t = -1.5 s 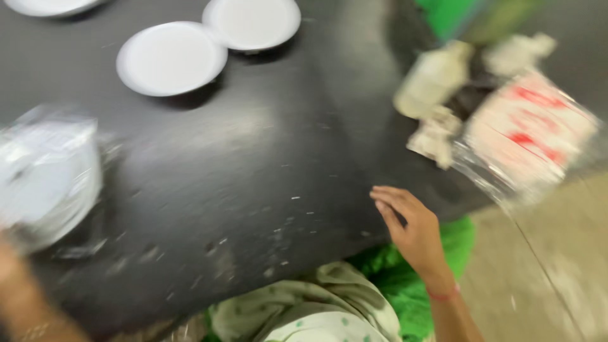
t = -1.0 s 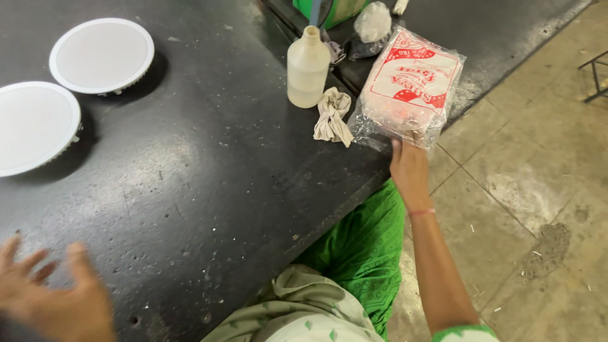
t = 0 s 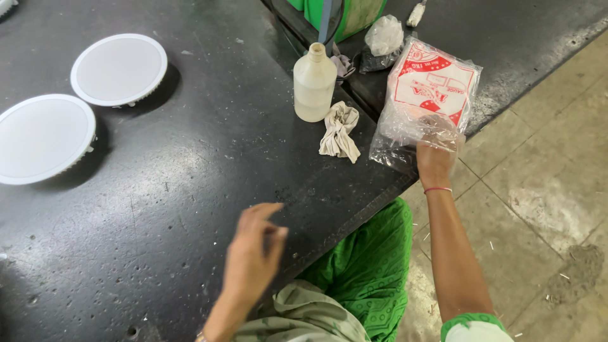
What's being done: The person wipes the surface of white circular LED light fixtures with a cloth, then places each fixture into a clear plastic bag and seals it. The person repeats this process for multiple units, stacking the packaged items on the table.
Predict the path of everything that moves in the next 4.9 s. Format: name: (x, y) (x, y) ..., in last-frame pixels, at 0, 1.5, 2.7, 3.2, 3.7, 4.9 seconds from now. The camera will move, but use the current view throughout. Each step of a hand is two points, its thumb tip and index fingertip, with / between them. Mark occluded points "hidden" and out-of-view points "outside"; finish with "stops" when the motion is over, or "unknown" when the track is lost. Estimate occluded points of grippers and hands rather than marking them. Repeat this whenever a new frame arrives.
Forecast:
clear plastic bag: hidden hidden hidden hidden (379, 203) (268, 213)
left hand: (281, 231)/(276, 207) (401, 163)/(408, 140) (411, 162)/(415, 143) (409, 169)/(411, 161) (410, 168)/(415, 147) (224, 179)/(210, 196)
right hand: (426, 132)/(424, 122) (424, 148)/(436, 139) (426, 153)/(432, 145) (409, 169)/(414, 163) (411, 236)/(408, 236) (308, 168)/(324, 160)

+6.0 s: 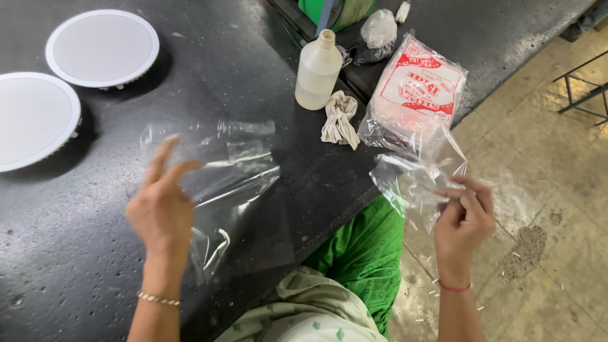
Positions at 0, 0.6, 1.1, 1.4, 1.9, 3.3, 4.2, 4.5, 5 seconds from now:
red-printed packet of plastic bags: (416, 93) (418, 94) (418, 93) (416, 99) (385, 129) stops
clear plastic bag: (223, 195) (248, 197) (268, 198) (280, 199) (185, 225) (193, 316) (220, 278) (221, 291) (225, 193)
clear plastic bag: (418, 176) (372, 163) (383, 130) hidden hidden hidden hidden hidden hidden
left hand: (176, 178)/(197, 167) (379, 127)/(382, 125) (380, 144)/(381, 116) (266, 153)/(231, 105) (84, 246)/(76, 241) (135, 249)/(128, 249) (127, 219)/(141, 232) (176, 209)/(184, 212) (243, 262)/(244, 254)
right hand: (451, 198)/(437, 196) (411, 178)/(411, 170) (391, 100)/(398, 86) (375, 135)/(379, 122) (257, 228)/(246, 211) (196, 227)/(196, 226) (232, 173)/(242, 195) (240, 277)/(227, 272) (169, 226)/(143, 130)

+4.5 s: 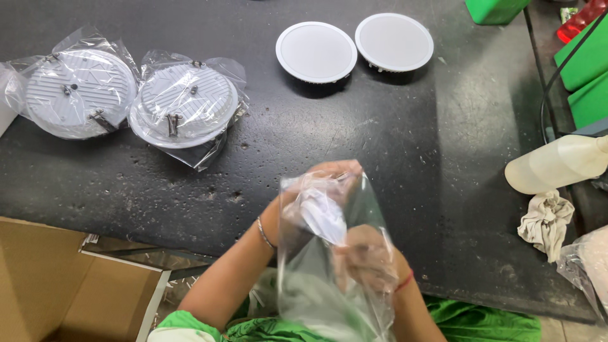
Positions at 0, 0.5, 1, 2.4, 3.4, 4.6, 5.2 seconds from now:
white round LED light fixture: (316, 52) (316, 52) (316, 52) (316, 52) (429, 178) (369, 226) (340, 220)
clear plastic bag: (334, 252) (403, 192) (301, 151) (283, 155) (280, 167) (296, 186) (284, 185)
left hand: (352, 173)/(355, 179) (358, 248)/(360, 243) (242, 145)/(230, 132) (311, 172)/(323, 166) (320, 184)/(341, 150) (347, 236)/(380, 197) (345, 230)/(374, 191)
right hand: (358, 257)/(350, 245) (361, 182)/(407, 111) (336, 203)/(364, 126) (374, 102)/(376, 90) (489, 146)/(478, 146) (425, 218)/(412, 212) (398, 220)/(389, 210)

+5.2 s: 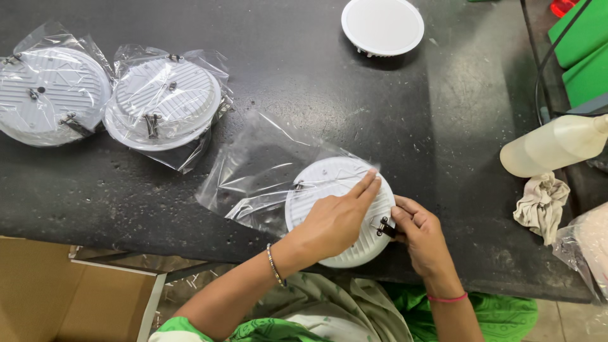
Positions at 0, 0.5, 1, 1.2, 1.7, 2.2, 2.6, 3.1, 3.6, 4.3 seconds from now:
white round LED light fixture: (340, 212) (339, 188) (334, 184) (333, 177) (335, 142) (324, 152) (320, 145) (317, 155) (318, 149) (310, 149)
clear plastic bag: (280, 181) (346, 191) (342, 195) (342, 186) (342, 151) (337, 166) (332, 158) (321, 155) (324, 149) (315, 149)
left hand: (346, 223)/(373, 181) (392, 281)/(436, 232) (316, 224)/(344, 197) (342, 213)/(355, 191) (317, 152)/(315, 120) (323, 157)/(318, 137) (316, 136)/(308, 121) (348, 197)/(332, 148) (330, 151)/(320, 142) (325, 163)/(325, 148)
right hand: (398, 209)/(388, 199) (395, 207)/(384, 196) (383, 197)/(374, 185) (392, 196)/(379, 184) (372, 136)/(363, 111) (352, 161)/(332, 127) (347, 154)/(336, 124) (349, 138)/(341, 119) (349, 134)/(341, 122) (337, 136)/(338, 125)

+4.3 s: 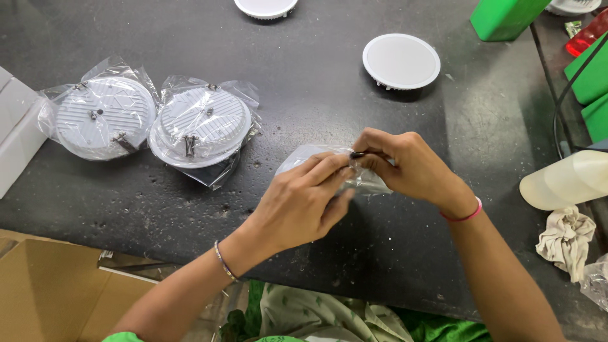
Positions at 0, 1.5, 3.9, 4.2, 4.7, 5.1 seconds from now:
white round LED light fixture: (333, 173) (373, 166) hidden hidden hidden hidden
red-printed packet of plastic bags: (597, 283) hidden outside outside outside outside
clear plastic bag: (335, 173) (372, 164) hidden hidden hidden hidden
left hand: (345, 186)/(345, 172) (204, 162)/(164, 163) unknown
right hand: (356, 161)/(358, 152) (420, 172)/(428, 169) outside (606, 303)/outside outside outside

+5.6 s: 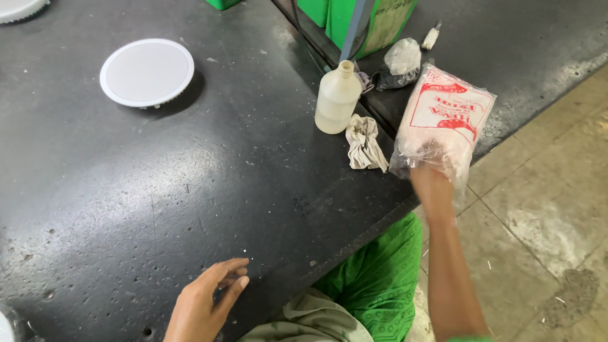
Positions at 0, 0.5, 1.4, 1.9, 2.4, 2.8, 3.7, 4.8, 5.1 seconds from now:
red-printed packet of plastic bags: (445, 122) (348, 205) stops
clear plastic bag: hidden (268, 242) (200, 228) (191, 250) (205, 307) (217, 299) (224, 284) (230, 279) (207, 324)
left hand: (246, 281)/(244, 256) (246, 257)/(228, 217) (146, 250)/(91, 237) (93, 250)/(97, 241) (195, 232)/(189, 229) (164, 250)/(158, 244) (174, 249)/(177, 244) (163, 209)/(173, 232) (194, 203)/(203, 215)
right hand: (412, 160)/(424, 159) (306, 218)/(304, 208) (253, 156)/(251, 156) (255, 184)/(254, 177) (211, 229)/(205, 220) (221, 223)/(221, 217) (240, 219)/(239, 222) (281, 187)/(285, 210) (265, 290)/(232, 286)

